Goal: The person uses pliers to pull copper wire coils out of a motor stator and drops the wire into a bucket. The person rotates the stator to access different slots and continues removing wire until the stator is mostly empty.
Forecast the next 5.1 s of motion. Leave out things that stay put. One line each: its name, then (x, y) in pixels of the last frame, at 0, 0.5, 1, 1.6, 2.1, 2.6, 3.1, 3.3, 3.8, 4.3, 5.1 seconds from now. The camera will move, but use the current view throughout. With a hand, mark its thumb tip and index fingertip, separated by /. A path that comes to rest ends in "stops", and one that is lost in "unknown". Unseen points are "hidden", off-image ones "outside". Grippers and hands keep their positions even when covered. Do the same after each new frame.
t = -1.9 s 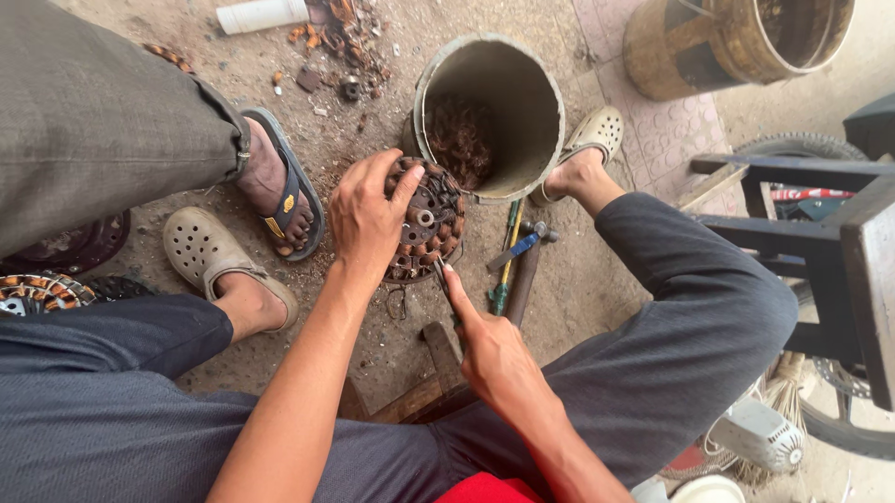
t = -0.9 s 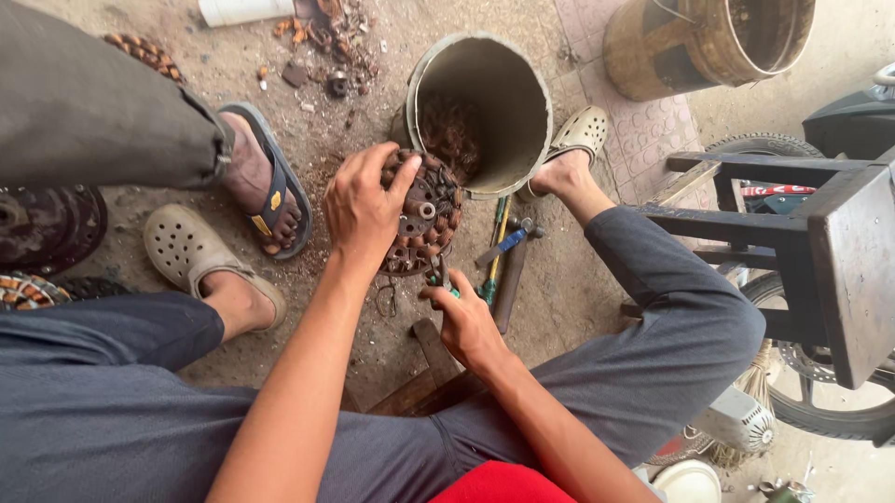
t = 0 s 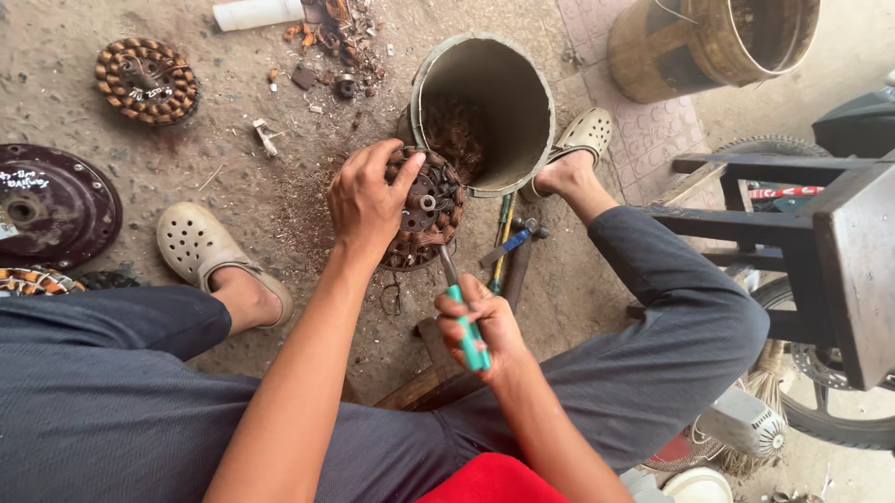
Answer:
green-handled long-nose pliers: (459, 300) (437, 301) (448, 301) (452, 293) (459, 292) (504, 337) (497, 212) (491, 259) (431, 310) (451, 288) (444, 302)
small copper wire coil: (431, 240) (450, 290) (417, 294) (430, 278) (447, 288) (464, 297) hidden hidden hidden hidden hidden
left hand: (419, 157)/(394, 144) (417, 158)/(394, 147) (417, 158)/(393, 145) (415, 158)/(393, 146) (419, 158)/(394, 145) (416, 157)/(392, 144) (418, 152)/(393, 140) (417, 153)/(395, 143) (386, 134)/(389, 167) (389, 137)/(393, 157) (407, 148)/(391, 148)
right hand: (452, 312)/(464, 310) (446, 327)/(436, 299) (462, 347)/(408, 293) (458, 328)/(430, 278) (459, 346)/(437, 318) (511, 379)/(485, 358) (497, 248)/(514, 198) (491, 300)/(476, 254) (444, 331)/(414, 319) (457, 293)/(432, 301) (453, 314)/(444, 317)

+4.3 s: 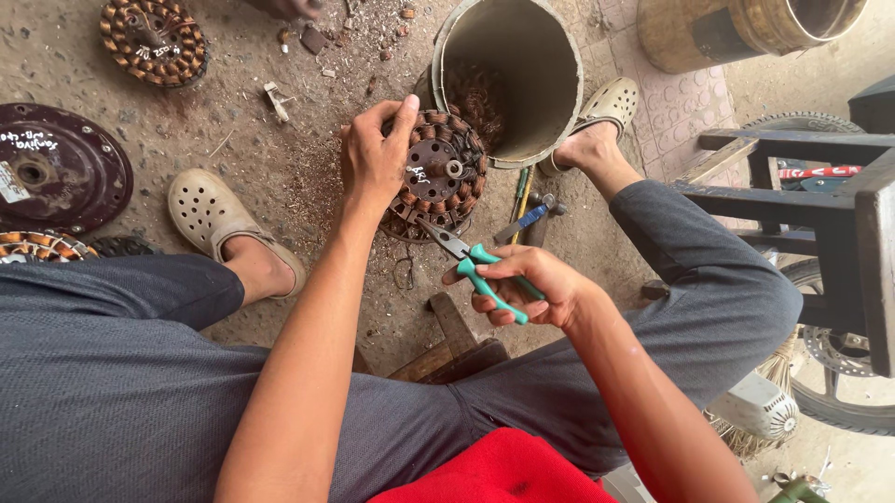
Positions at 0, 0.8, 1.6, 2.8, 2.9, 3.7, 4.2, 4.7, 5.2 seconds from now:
green-handled long-nose pliers: (473, 260) (465, 275) (458, 260) (495, 259) (504, 252) (514, 249) (507, 246) stops
left hand: (410, 101)/(413, 123) (429, 113)/(412, 114) (430, 113)/(411, 113) (360, 89)/(375, 102) (379, 100)/(380, 107) (421, 109)/(401, 106) stops
right hand: (479, 265)/(453, 274) (474, 287)/(464, 290) (494, 285)/(498, 280) (483, 279)/(491, 279) (502, 277)/(502, 274) (526, 274)/(519, 229) (517, 272)/(480, 224) (509, 263)/(497, 239) (505, 243)/(499, 222)

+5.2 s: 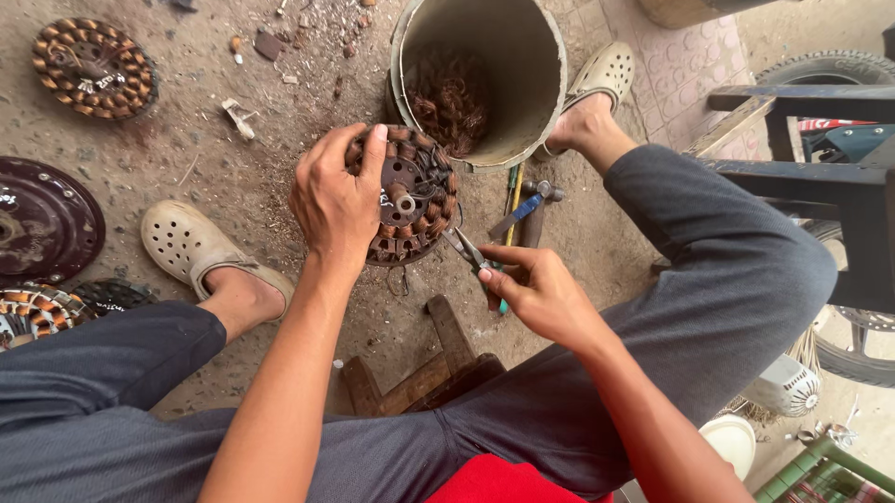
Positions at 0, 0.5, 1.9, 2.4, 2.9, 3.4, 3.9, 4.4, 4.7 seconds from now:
green-handled long-nose pliers: (484, 267) (477, 259) (481, 255) (479, 258) (466, 248) (477, 261) (459, 285) (469, 261) (471, 267)
right hand: (483, 272)/(477, 246) (468, 270)/(465, 228) (479, 276)/(476, 238) (476, 268)/(471, 229) (466, 265)/(464, 225) (442, 271)/(466, 226) (445, 303)/(445, 315) (462, 278)/(483, 236) (475, 299)/(484, 269)

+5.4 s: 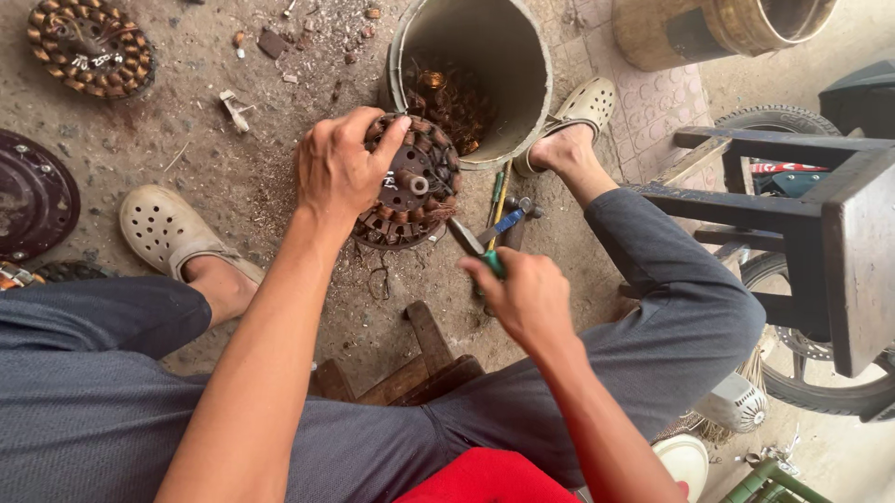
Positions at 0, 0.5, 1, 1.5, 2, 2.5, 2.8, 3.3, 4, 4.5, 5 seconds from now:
green-handled long-nose pliers: (485, 258) (455, 280) (493, 250) (473, 287) (534, 184) (502, 263) (477, 288) (469, 276) (453, 272) (447, 260) (458, 267)
small copper wire coil: (443, 211) (453, 213) (451, 208) (457, 222) (525, 121) hidden hidden hidden hidden hidden hidden
right hand: (459, 280)/(473, 293) (453, 298)/(454, 315) (482, 274)/(482, 281) (497, 283)/(475, 318) (533, 217)/(534, 198) (506, 298)/(495, 268) (485, 323)/(470, 278) (480, 309)/(474, 247) (447, 286)/(464, 286) (442, 270)/(449, 250) (452, 280)/(467, 285)

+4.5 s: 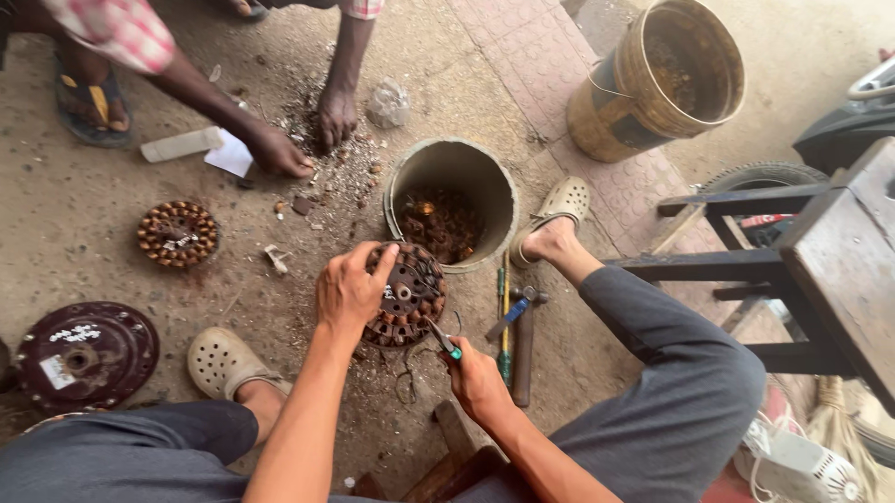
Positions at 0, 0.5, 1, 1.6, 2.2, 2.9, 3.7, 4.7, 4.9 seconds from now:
green-handled long-nose pliers: (450, 349) (459, 353) (464, 344) (455, 348) (457, 359) (500, 346) (499, 309) (481, 351) (528, 286)
round motor stator with dark copper coils: (400, 292) (399, 291) (402, 296) (399, 292) (397, 294) (397, 294) (398, 291) (382, 308) (395, 314)
small copper wire coil: hidden hidden hidden hidden (435, 310) (490, 285) hidden hidden hidden
left hand: (390, 249)/(380, 252) (391, 244)/(381, 246) (404, 246)/(388, 256) (393, 245)/(383, 249) (392, 248)/(380, 250) (389, 247)/(379, 250) (388, 244)/(380, 246) (379, 260)/(366, 249) (353, 277)/(332, 247)
right hand: (448, 359)/(451, 339) (454, 365)/(471, 368) (452, 344)/(455, 332) (436, 348)/(450, 353) (448, 376)/(449, 363) (501, 356)/(484, 372) (508, 328)/(514, 298) (490, 382)/(475, 354) (536, 319)/(521, 291)

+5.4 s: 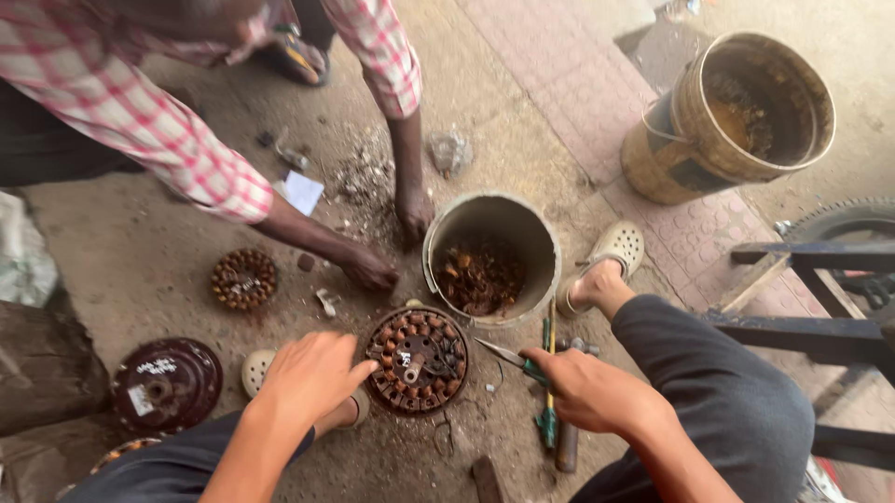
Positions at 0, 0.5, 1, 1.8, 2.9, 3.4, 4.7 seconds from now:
green-handled long-nose pliers: (529, 366) (504, 339) (488, 330) hidden (512, 353) (500, 364) (454, 355)
round motor stator with dark copper coils: (417, 359) (417, 359) (417, 359) (417, 359) (417, 359) (403, 338) (404, 320)
left hand: (375, 358)/(345, 352) (386, 352)/(362, 360) (386, 351)/(365, 362) (377, 360)/(358, 356) (380, 336)/(360, 332) (378, 380)/(387, 269) (400, 372)/(399, 258)
right hand: (561, 387)/(530, 349) (536, 364)/(507, 322) (524, 365)/(496, 314) (512, 341)/(496, 309) (540, 377)/(510, 341) (537, 384)/(484, 350) (463, 364)/(449, 339)

